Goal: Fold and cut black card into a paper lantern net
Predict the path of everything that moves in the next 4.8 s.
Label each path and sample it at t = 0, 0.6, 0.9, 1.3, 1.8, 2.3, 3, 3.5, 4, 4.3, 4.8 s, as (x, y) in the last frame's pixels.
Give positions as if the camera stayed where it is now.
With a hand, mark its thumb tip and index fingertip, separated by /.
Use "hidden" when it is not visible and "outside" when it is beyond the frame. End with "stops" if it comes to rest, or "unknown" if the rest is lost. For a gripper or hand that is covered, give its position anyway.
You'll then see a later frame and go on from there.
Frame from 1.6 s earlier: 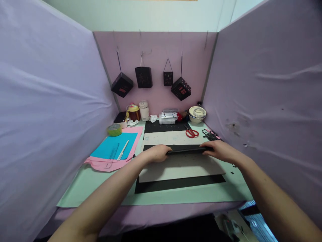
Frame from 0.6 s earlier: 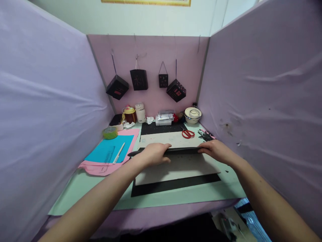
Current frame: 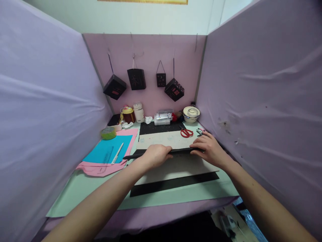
long folded black card: (174, 151) (174, 152) (174, 152) (172, 152) (172, 152) (172, 153) (171, 155) (168, 155) (167, 154) stops
left hand: (172, 156)/(169, 153) (172, 156)/(167, 156) (171, 157)/(168, 156) (164, 159)/(167, 152) (164, 159)/(165, 154) (163, 159)/(165, 154) (165, 159)/(163, 158) (163, 160)/(163, 156) (151, 163)/(154, 157) stops
right hand: (191, 151)/(190, 148) (191, 151)/(191, 150) (190, 151)/(190, 151) (193, 151)/(193, 153) (188, 152)/(188, 154) (183, 154)/(184, 154) (176, 157)/(176, 158) (170, 157)/(171, 159) (171, 157)/(170, 158) (171, 158)/(170, 159) (167, 159)/(166, 161)

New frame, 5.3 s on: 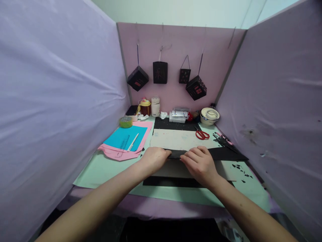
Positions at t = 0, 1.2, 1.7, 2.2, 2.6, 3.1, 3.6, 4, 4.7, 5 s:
long folded black card: (183, 153) (192, 154) (198, 156) (204, 156) (212, 161) (209, 159) (207, 160) (204, 161) (198, 163) (197, 163)
left hand: (168, 158)/(169, 155) (164, 161)/(167, 155) (166, 161)/(170, 156) (168, 164)/(172, 156) (165, 161)/(169, 157) (166, 161)/(171, 158) (168, 162)/(172, 158) (163, 164)/(171, 160) (164, 167)/(172, 163) (164, 167)/(172, 163)
right hand: (183, 158)/(182, 159) (181, 159)/(180, 158) (180, 161)/(179, 160) (176, 162)/(175, 161) (179, 161)/(178, 160) (176, 161)/(173, 160) (173, 159)/(170, 160) (168, 165)/(163, 161) (161, 170)/(158, 171) (160, 170)/(157, 172)

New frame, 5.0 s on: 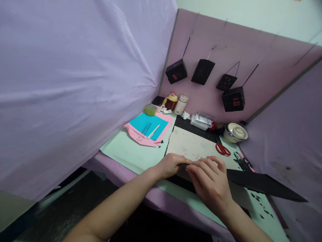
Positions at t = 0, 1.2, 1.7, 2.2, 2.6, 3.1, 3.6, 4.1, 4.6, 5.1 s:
long folded black card: (233, 177) (198, 156) (199, 155) (196, 153) (194, 154) stops
left hand: (185, 166)/(195, 165) (171, 149)/(179, 148) (207, 200)/(199, 166) (210, 189)/(201, 166) (238, 209)/(225, 176) (237, 212)/(225, 175) (236, 212)/(225, 177) (245, 214)/(231, 181) (244, 215)/(228, 180) (231, 196)/(222, 175)
right hand: (191, 168)/(188, 170) (200, 183)/(200, 165) (202, 184)/(203, 164) (220, 187)/(223, 171) (222, 189)/(225, 171) (235, 179)/(235, 185) (232, 180)/(235, 186) stops

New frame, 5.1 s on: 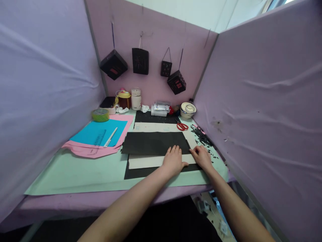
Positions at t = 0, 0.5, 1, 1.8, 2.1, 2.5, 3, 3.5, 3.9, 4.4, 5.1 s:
long folded black card: (156, 143) (156, 142) (146, 133) (144, 137) (143, 136) (143, 137) (144, 136) (142, 137) (142, 137) (142, 133) (140, 134)
left hand: (190, 163)/(182, 150) (183, 158)/(181, 151) (175, 137)/(174, 138) (173, 140)/(172, 143) (171, 140)/(170, 143) (175, 141)/(174, 142) (170, 140)/(170, 142) (169, 139)/(167, 143) (167, 138)/(165, 142) (172, 125)/(170, 128) (170, 126)/(167, 129)
right hand: (191, 150)/(194, 153) (191, 152)/(187, 151) (182, 136)/(181, 135) (176, 138)/(176, 140) (176, 139)/(175, 139) (176, 140)/(176, 141) (178, 139)/(178, 139) (179, 138)/(179, 138) (182, 136)/(182, 137) (183, 126)/(185, 121) (175, 127)/(174, 127)

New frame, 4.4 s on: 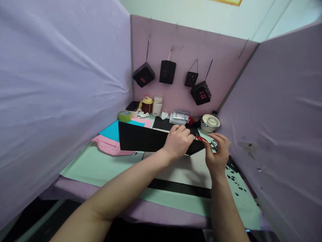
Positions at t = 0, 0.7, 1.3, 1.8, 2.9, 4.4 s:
long folded black card: (158, 141) (157, 141) (153, 144) (166, 152) (176, 152) (190, 155)
left hand: (191, 138)/(188, 141) (188, 139)/(186, 141) (185, 138)/(180, 141) (180, 139)/(175, 142) (173, 143)/(169, 148) (147, 144)/(145, 149)
right hand: (204, 141)/(207, 136) (195, 140)/(194, 140) (193, 141)/(192, 143) (198, 144)/(198, 146) (187, 148)/(187, 149) (208, 152)/(209, 154)

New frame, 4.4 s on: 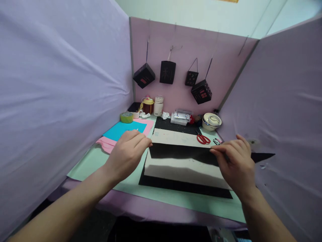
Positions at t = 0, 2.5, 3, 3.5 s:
long folded black card: (194, 153) (187, 168) (188, 168) (186, 170)
left hand: (151, 144)/(149, 148) (195, 199)/(187, 173) (194, 198)/(187, 174) (191, 195)/(187, 180)

